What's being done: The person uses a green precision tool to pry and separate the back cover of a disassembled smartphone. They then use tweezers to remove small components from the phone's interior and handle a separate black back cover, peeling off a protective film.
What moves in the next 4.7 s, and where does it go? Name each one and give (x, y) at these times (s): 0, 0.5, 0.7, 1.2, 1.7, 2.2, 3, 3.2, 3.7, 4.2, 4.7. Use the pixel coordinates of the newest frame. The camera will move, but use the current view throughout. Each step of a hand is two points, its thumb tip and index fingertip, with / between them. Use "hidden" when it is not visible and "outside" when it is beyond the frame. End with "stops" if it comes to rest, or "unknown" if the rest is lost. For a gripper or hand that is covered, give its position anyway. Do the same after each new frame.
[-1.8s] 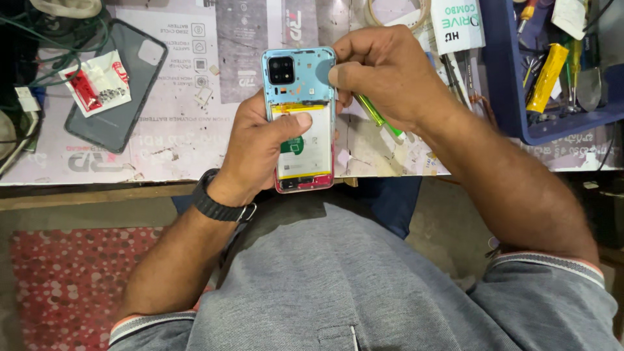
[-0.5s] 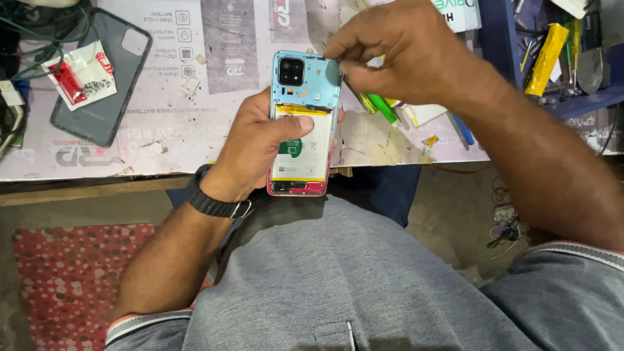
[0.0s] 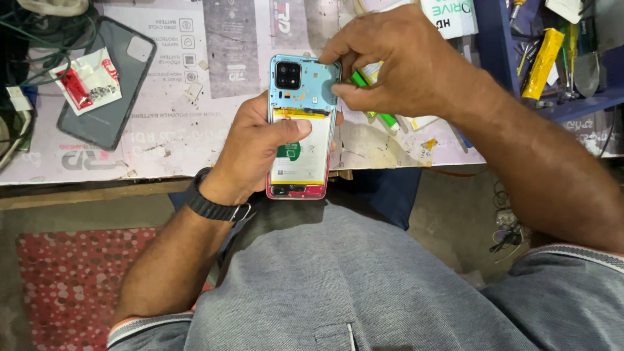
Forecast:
opened blue smartphone with exposed battery: (302, 127) (303, 125) (303, 125) (299, 124) (298, 117) (290, 102) (285, 102) (285, 96) stops
left hand: (306, 128)/(324, 101) (306, 127)/(324, 99) (307, 126)/(325, 99) (305, 125)/(324, 96) (302, 118)/(321, 88) (291, 96)/(303, 74) (277, 89)/(297, 73) (281, 102)/(306, 68) stops
right hand: (342, 79)/(332, 60) (339, 77)/(334, 60) (341, 74)/(332, 57) (343, 73)/(333, 55) (369, 83)/(373, 68) (352, 114)/(350, 106) (316, 165)/(328, 147) (314, 158)/(327, 148) stops

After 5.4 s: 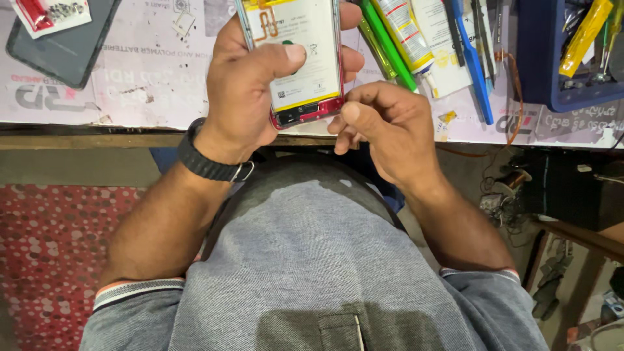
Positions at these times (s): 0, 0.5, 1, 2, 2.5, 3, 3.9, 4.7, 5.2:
opened blue smartphone with exposed battery: (293, 41) (281, 38) (245, 29) (298, 130) (301, 132) (305, 127) (307, 122) stops
left hand: (296, 51)/(328, 10) (296, 56)/(319, 8) (283, 60)/(280, 1) (319, 87)/(349, 82) (318, 89)/(346, 79) (321, 86)/(350, 78) (316, 83)/(345, 67) (313, 78)/(343, 62) (311, 74)/(342, 59)
right hand: (352, 108)/(347, 107) (348, 93)/(339, 91) (325, 92)/(319, 76) (334, 63)/(318, 60) (326, 55)/(320, 66) (330, 41)/(319, 59) (323, 35)/(316, 53) (322, 42)/(307, 51) (324, 39)/(304, 51)

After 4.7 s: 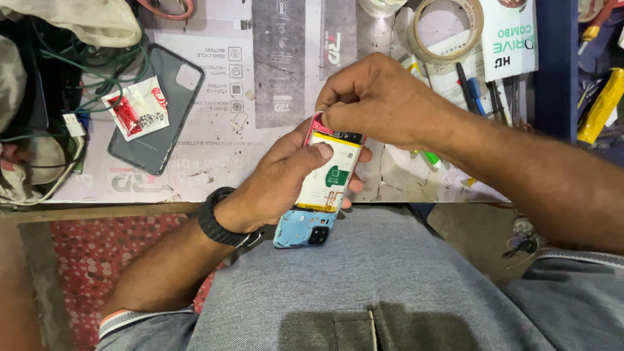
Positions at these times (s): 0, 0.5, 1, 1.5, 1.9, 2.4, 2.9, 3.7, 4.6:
opened blue smartphone with exposed battery: (321, 180) (320, 179) (317, 176) (320, 177) (304, 159) (164, 170) (242, 165) (339, 158) (324, 145)
left hand: (326, 147)/(351, 131) (323, 145)/(350, 128) (314, 140)/(344, 125) (307, 143)/(340, 110) (290, 112)/(325, 93) (163, 142)/(169, 138) (234, 132)/(239, 135) (351, 157)/(371, 141) (169, 140)/(147, 121)
right hand: (331, 119)/(320, 126) (333, 117)/(318, 125) (344, 119)/(314, 113) (368, 128)/(340, 119) (390, 143)/(390, 117) (349, 204)/(341, 176) (442, 175)/(453, 167) (375, 166)/(386, 136) (318, 141)/(325, 130)

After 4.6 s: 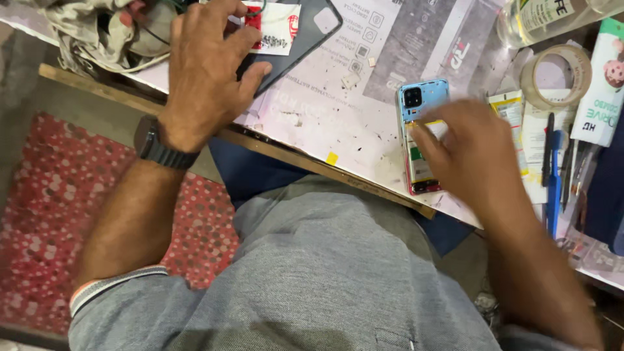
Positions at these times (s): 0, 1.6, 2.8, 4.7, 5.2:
black phone back cover: (288, 44) hidden (389, 88) (346, 90) (260, 82)
red and white packet with small screws: (268, 27) (275, 24) (240, 51) stops
left hand: (260, 74)/(253, 44) (276, 61)/(267, 39) (381, 84)/(387, 75) (339, 72)/(341, 67) (236, 65)/(233, 60)

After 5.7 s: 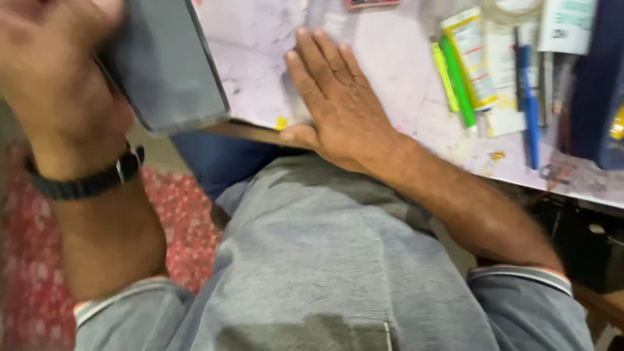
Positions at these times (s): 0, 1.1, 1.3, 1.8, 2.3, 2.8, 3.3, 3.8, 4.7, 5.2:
black phone back cover: (161, 54) (331, 81) (334, 79) (324, 81) (321, 78) (320, 81) (317, 79) (318, 86) stops
metal tweezers: (546, 88) (546, 88) (549, 75) (495, 129) (381, 124) (374, 131) (382, 117) (382, 101) (384, 113) (388, 107)
left hand: (160, 37)/(153, 30) (344, 83)/(338, 44) (352, 83)/(346, 43) (337, 80)/(326, 52) (334, 80)/(336, 48) (338, 87)/(339, 45) (340, 88)/(348, 42) (331, 107)/(346, 59) (336, 109)/(350, 60) (334, 112)/(349, 61)
right hand: (285, 136)/(291, 53) (563, 92)/(566, 81) (541, 83)/(542, 66) (465, 125)/(472, 117) (379, 132)/(387, 125) (386, 150)/(382, 138) (394, 131)/(391, 113) (391, 113)/(388, 103) (395, 118)/(392, 113) (398, 123)/(395, 115)

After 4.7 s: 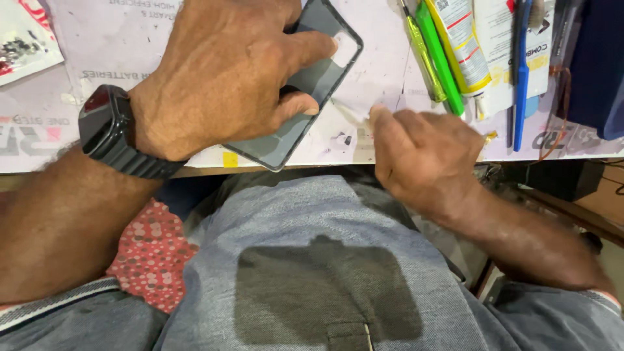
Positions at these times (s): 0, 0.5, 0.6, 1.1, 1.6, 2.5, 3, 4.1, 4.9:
metal tweezers: (371, 119) (374, 108) (365, 125) (374, 108) (379, 108) (384, 103) (388, 94) (369, 119) (369, 122)
left hand: (311, 108)/(324, 45) (308, 112)/(322, 47) (311, 110)/(326, 44) (314, 106)/(328, 42) (309, 115)/(323, 48) (306, 119)/(325, 51) (308, 118)/(325, 52) (309, 115)/(328, 48) (316, 86)/(332, 40)
right hand: (382, 111)/(379, 106) (386, 118)/(382, 108) (382, 119)/(379, 110) (381, 124)/(380, 119) (388, 106)/(386, 97) (398, 98)/(400, 106) (396, 110)/(398, 109) (380, 124)/(379, 117) (375, 113)/(377, 114)

